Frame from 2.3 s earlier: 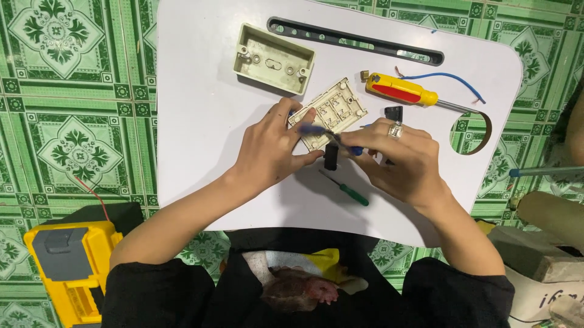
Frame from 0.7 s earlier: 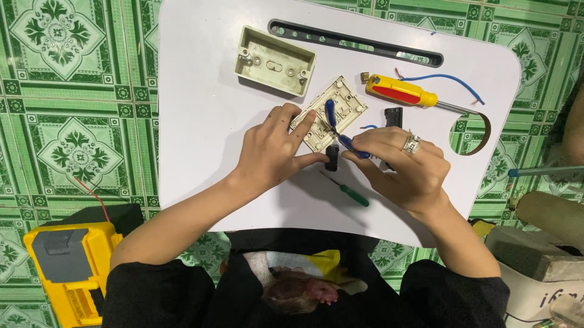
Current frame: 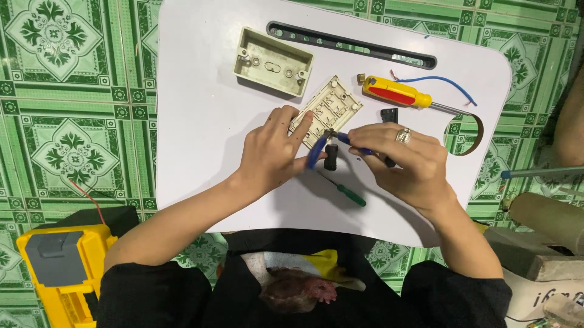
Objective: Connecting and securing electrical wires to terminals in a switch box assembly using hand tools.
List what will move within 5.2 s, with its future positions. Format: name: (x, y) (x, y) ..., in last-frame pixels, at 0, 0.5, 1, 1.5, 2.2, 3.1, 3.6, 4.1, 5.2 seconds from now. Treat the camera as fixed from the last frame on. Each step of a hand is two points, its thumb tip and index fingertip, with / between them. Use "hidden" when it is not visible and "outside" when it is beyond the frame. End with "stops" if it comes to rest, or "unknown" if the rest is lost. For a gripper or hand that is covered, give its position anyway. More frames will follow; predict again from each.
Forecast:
blue-handled wire cutters: (333, 141) (346, 138) (352, 131) (336, 137) (351, 140) (361, 123) (340, 135) (354, 139) (372, 131)
right hand: (355, 138)/(351, 144) (358, 142)/(360, 143) (361, 134)/(368, 135) (347, 146)/(349, 158) (362, 145)/(368, 152) (353, 131)/(363, 127) (357, 132)/(350, 131) (374, 140)/(368, 140) (372, 134)/(374, 135)

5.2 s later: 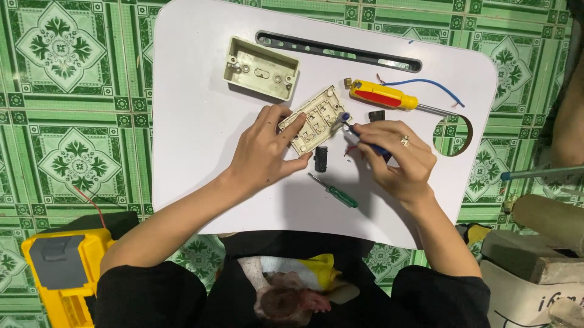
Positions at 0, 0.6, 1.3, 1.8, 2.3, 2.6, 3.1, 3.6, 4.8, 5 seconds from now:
cream socket faceplate: (316, 121) (315, 121) (317, 123) (317, 122) (321, 126) (329, 136) (317, 120) (310, 122) (330, 111) (332, 132)
blue-handled wire cutters: (358, 133) (353, 129) (372, 132) (349, 137) (409, 121) (423, 114) (425, 117) (424, 114) (417, 117) (417, 118)
left hand: (308, 149)/(303, 117) (308, 152)/(303, 117) (304, 153)/(308, 116) (302, 153)/(309, 117) (303, 152)/(312, 119) (299, 155)/(307, 152) (282, 134)/(288, 137) (289, 137)/(295, 139) (289, 127)/(291, 123) (304, 145)/(313, 140)
right hand: (358, 136)/(360, 138) (361, 129)/(358, 121) (383, 132)/(386, 141) (364, 148)/(361, 156) (430, 135)/(441, 135) (446, 126)/(458, 123) (447, 127)/(457, 123) (448, 119)/(459, 116) (439, 120)/(450, 117) (438, 119)/(452, 117)

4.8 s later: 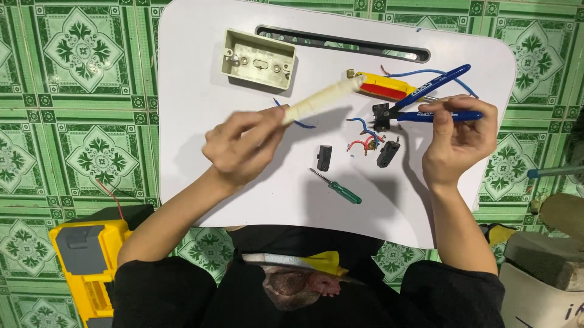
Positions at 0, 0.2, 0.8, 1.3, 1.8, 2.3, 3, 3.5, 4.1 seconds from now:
cream socket faceplate: (321, 100) (329, 123) (326, 114) (328, 113) (327, 93) stops
blue-handled wire cutters: (418, 105) (418, 105) (419, 106) (420, 105) (415, 111) (419, 119) (359, 142) (356, 145) (347, 147)
left hand: (282, 117)/(279, 113) (301, 136)/(308, 131) (301, 132)/(306, 129) (292, 126)/(297, 113) (296, 114)/(292, 94) (297, 117)/(295, 98) (309, 127)/(299, 94) (308, 126)/(300, 95) (306, 127)/(299, 100)
right hand: (442, 106)/(455, 103) (440, 106)/(456, 103) (444, 106)/(458, 103) (446, 106)/(460, 103) (439, 109)/(454, 103) (449, 116)/(472, 88) (357, 167)/(369, 160) (353, 159)/(359, 158) (342, 176)/(339, 172)

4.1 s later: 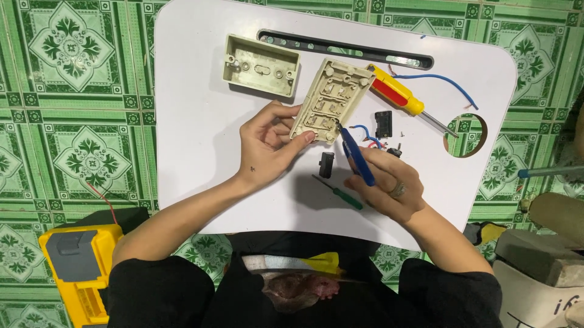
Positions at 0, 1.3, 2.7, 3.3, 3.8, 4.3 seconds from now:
cream socket faceplate: (332, 101) (340, 103) (336, 113) (338, 96) (349, 102) (346, 107)
blue-handled wire cutters: (353, 153) (379, 137) (459, 149) (410, 147) (370, 144) (359, 141)
left hand: (311, 132)/(305, 106) (314, 129)/(309, 105) (311, 130)/(317, 127) (310, 123)/(307, 96) (323, 132)/(317, 103) (322, 140)/(317, 111)
right hand: (347, 182)/(347, 179) (389, 157)/(393, 153) (469, 193)/(489, 185) (426, 169)/(439, 164) (364, 161)/(374, 160) (360, 160)/(363, 160)

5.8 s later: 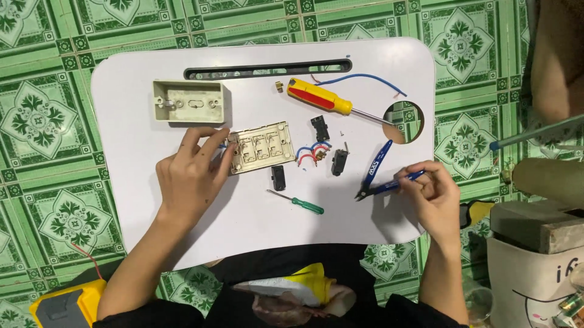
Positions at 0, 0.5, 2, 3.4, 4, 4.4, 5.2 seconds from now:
blue-handled wire cutters: (381, 178) (387, 181) (361, 137) (330, 135) (334, 134) (343, 133) (336, 133)
long blue wire: (362, 75) (362, 75) (317, 158) (295, 163) (293, 161) (290, 161) (288, 157)
left hand: (228, 141)/(224, 133) (292, 82)/(304, 80) (327, 138)/(330, 121) (298, 143)/(305, 128) (292, 136)/(299, 121) (295, 142)/(310, 132) (292, 139)/(309, 120)
right hand: (402, 180)/(410, 169) (388, 195)/(385, 166) (346, 140)/(363, 107) (311, 134)/(320, 106) (319, 135)/(312, 140) (319, 133)/(333, 125) (312, 130)/(326, 114)

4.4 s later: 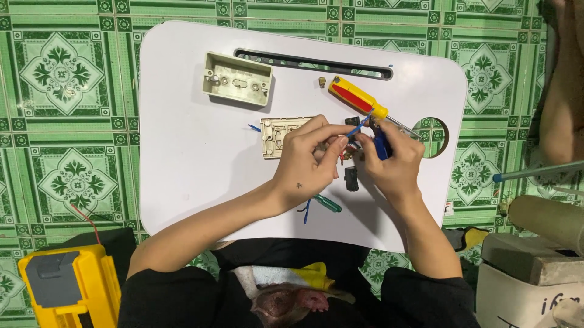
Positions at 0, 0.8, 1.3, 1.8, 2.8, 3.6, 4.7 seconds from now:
blue-handled wire cutters: (380, 137) (372, 136) (373, 141) (399, 128) (368, 135) (370, 137) (375, 136)
long blue wire: (327, 155) (323, 151) (323, 148) (314, 147) (322, 149) stops
left hand: (340, 136)/(357, 128) (333, 133)/(355, 118) (334, 130)/(356, 119) (326, 126)/(341, 114) (334, 131)/(350, 116) stops
right hand: (357, 133)/(371, 128) (349, 129)/(366, 116) (352, 141)/(352, 151) (378, 118)/(390, 100) (354, 127)/(373, 104) (352, 130)/(373, 100) (360, 130)/(365, 118)

